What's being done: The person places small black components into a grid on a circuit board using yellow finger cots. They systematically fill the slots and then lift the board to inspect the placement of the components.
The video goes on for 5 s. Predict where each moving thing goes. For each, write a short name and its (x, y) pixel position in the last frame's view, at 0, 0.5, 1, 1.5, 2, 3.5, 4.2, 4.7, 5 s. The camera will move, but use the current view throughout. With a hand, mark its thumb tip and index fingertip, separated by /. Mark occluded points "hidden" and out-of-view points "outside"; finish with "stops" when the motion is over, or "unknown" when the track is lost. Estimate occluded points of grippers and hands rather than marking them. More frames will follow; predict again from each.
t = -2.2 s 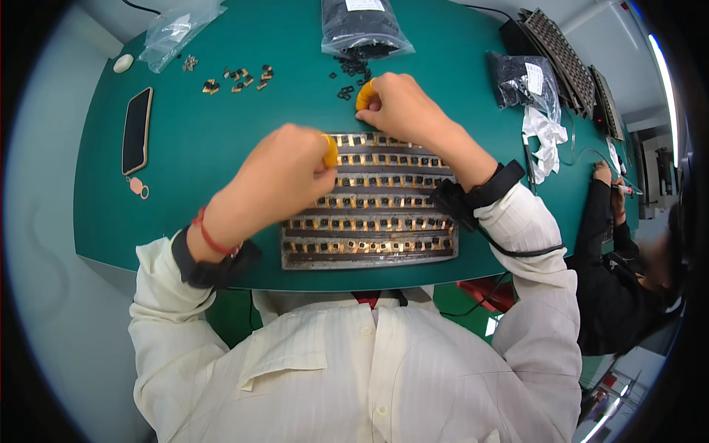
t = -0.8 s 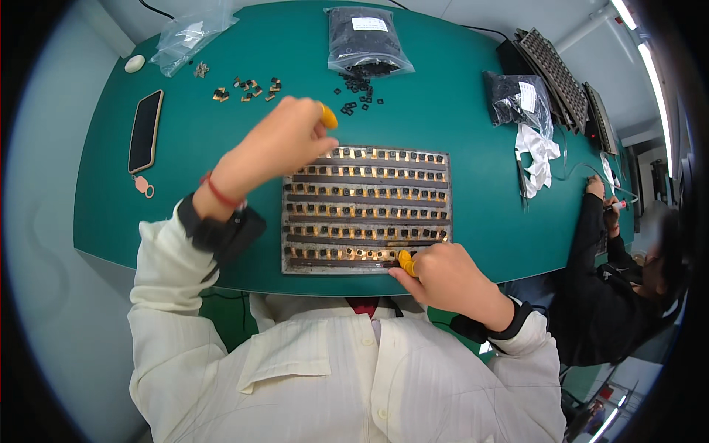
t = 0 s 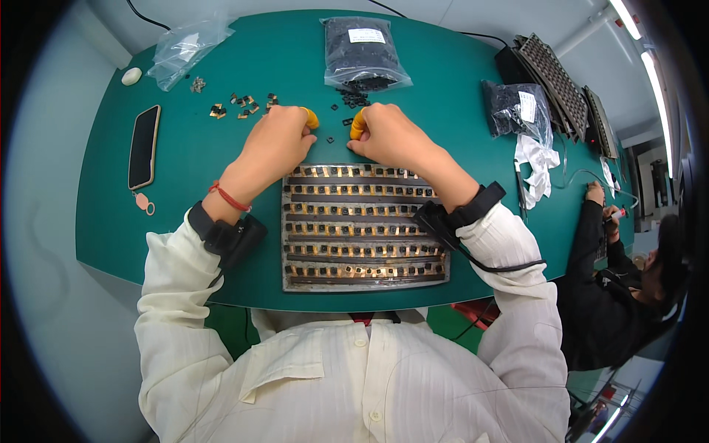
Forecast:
small black square component: (347, 122) (360, 142) hidden hidden hidden hidden hidden hidden hidden
left hand: (313, 138)/(308, 127) (331, 139)/(324, 134) (342, 241)/(338, 232) (348, 282)/(341, 275) (348, 293)/(327, 279) (335, 140)/(327, 132) (349, 253)/(346, 243) (360, 290)/(347, 281) (360, 298)/(336, 287)
right hand: (354, 144)/(361, 136) (369, 143)/(372, 136) (359, 140)/(364, 131) (406, 248)/(411, 239) (391, 281)/(403, 279) (378, 134)/(377, 126) (373, 132)/(378, 125) (393, 264)/(401, 255) (384, 283)/(391, 270)

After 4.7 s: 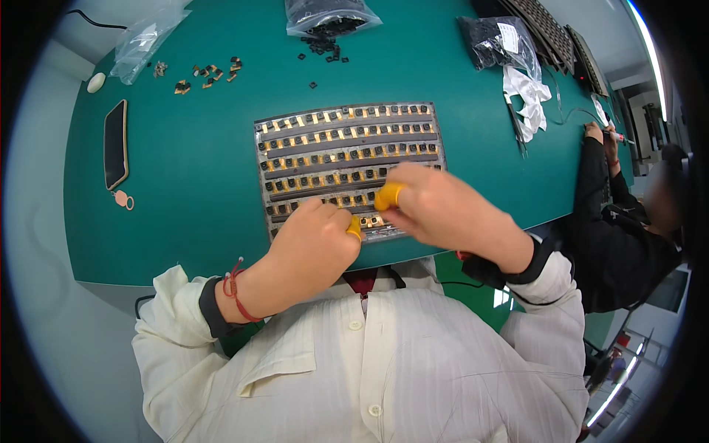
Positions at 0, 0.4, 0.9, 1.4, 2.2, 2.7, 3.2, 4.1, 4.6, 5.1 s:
left hand: (356, 246)/(340, 238) (357, 255)/(329, 247) (309, 85)/(300, 75) (339, 169)/(335, 157) (372, 258)/(345, 259) (362, 215)/(349, 198) unknown
right hand: (387, 211)/(395, 201) (382, 234)/(388, 220) (379, 244)/(411, 249) (416, 195)/(414, 190) unknown

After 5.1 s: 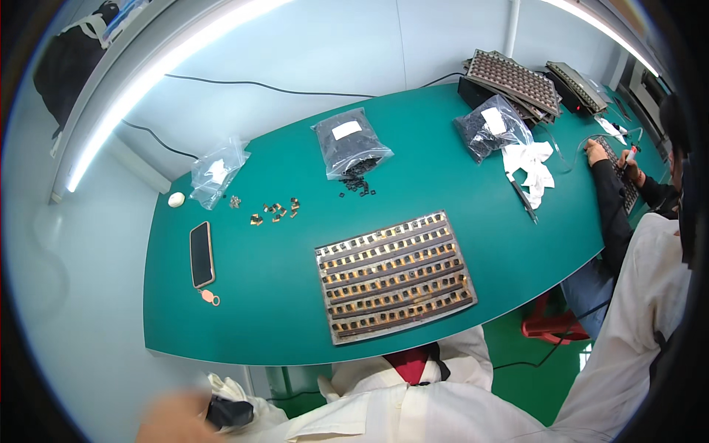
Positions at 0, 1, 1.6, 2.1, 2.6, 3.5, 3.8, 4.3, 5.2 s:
left hand: outside (288, 314)/(312, 300) (291, 309)/(317, 300) (321, 308)/(338, 295) (317, 322)/(346, 293) (292, 306)/(329, 273) (294, 308)/(330, 273) (293, 306)/(328, 272) (309, 302)/(346, 276)

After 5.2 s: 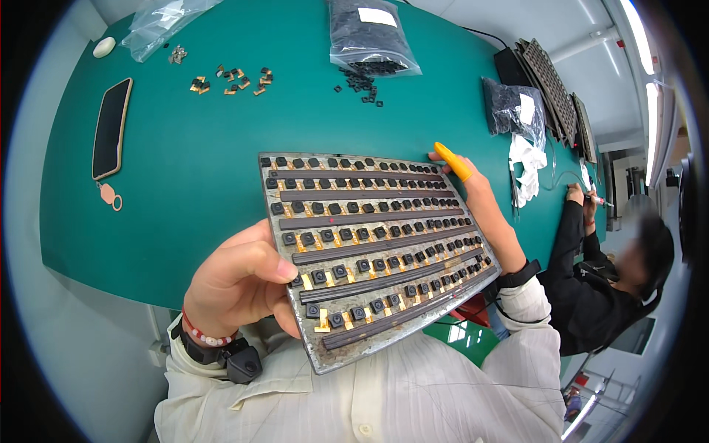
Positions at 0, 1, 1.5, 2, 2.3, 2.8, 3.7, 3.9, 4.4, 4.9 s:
left hand: (274, 260)/(329, 218) (295, 285)/(336, 228) (290, 285)/(332, 231) (293, 282)/(334, 226) (288, 281)/(333, 225) (294, 281)/(339, 225) (311, 285)/(350, 229) (307, 281)/(349, 226) (294, 271)/(342, 219) (268, 261)/(315, 218)
right hand: (443, 189)/(436, 149) (435, 169)/(406, 161) (414, 173)/(408, 170) (437, 145)/(410, 146) (449, 140)/(431, 137) (405, 157)/(377, 152) (412, 132)/(384, 131) (437, 124)/(406, 121) (468, 142)/(431, 137) (510, 160)/(486, 151)

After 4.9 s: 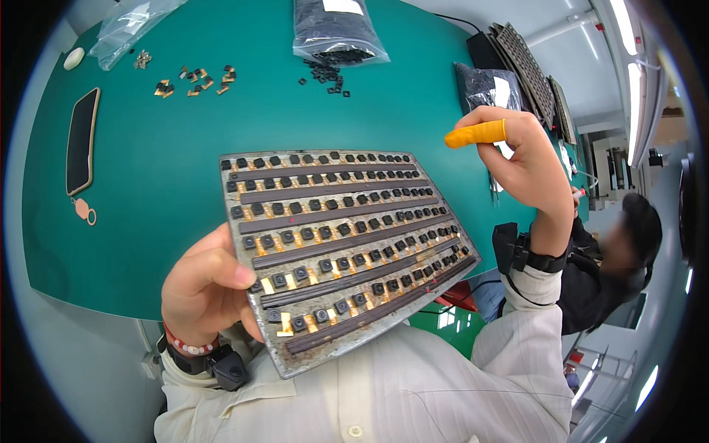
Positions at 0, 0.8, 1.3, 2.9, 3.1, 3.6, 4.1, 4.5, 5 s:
metal tray with rows of components: (348, 241) (352, 244) (351, 243) (346, 245) (348, 246) (349, 245) (350, 241) (360, 247) (362, 250)
left hand: (236, 266)/(283, 217) (213, 281)/(264, 207) (207, 271)/(258, 202) (246, 283)/(281, 220) (237, 277)/(276, 216) (208, 277)/(260, 211) (195, 270)/(252, 206) (209, 281)/(264, 206) (249, 288)/(279, 214)
right hand: (485, 145)/(458, 137) (446, 169)/(426, 164) (469, 175)/(453, 164) (405, 180)/(395, 177) (409, 171)/(401, 171) (469, 168)/(455, 160) (452, 213)/(451, 184) (455, 220)/(452, 187) (478, 208)/(472, 188)

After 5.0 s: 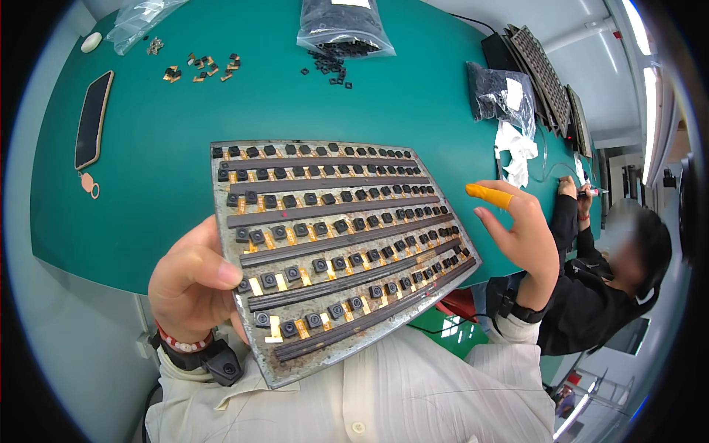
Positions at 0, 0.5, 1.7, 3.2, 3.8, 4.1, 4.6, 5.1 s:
metal tray with rows of components: (346, 241) (341, 246) (327, 240) (313, 244) (318, 245) (315, 246) (309, 247) (317, 248)
left hand: (222, 266)/(267, 199) (247, 290)/(287, 218) (245, 283)/(297, 216) (262, 284)/(308, 217) (275, 300)/(318, 226) (275, 297)/(318, 226) (278, 301)/(317, 230) (281, 310)/(319, 229)
right hand: (480, 210)/(476, 189) (471, 214)/(434, 195) (431, 197)/(395, 181) (371, 224)/(337, 221) (405, 210)/(349, 201) (382, 229)/(364, 221) (360, 244)/(367, 241) (397, 232)/(347, 224)

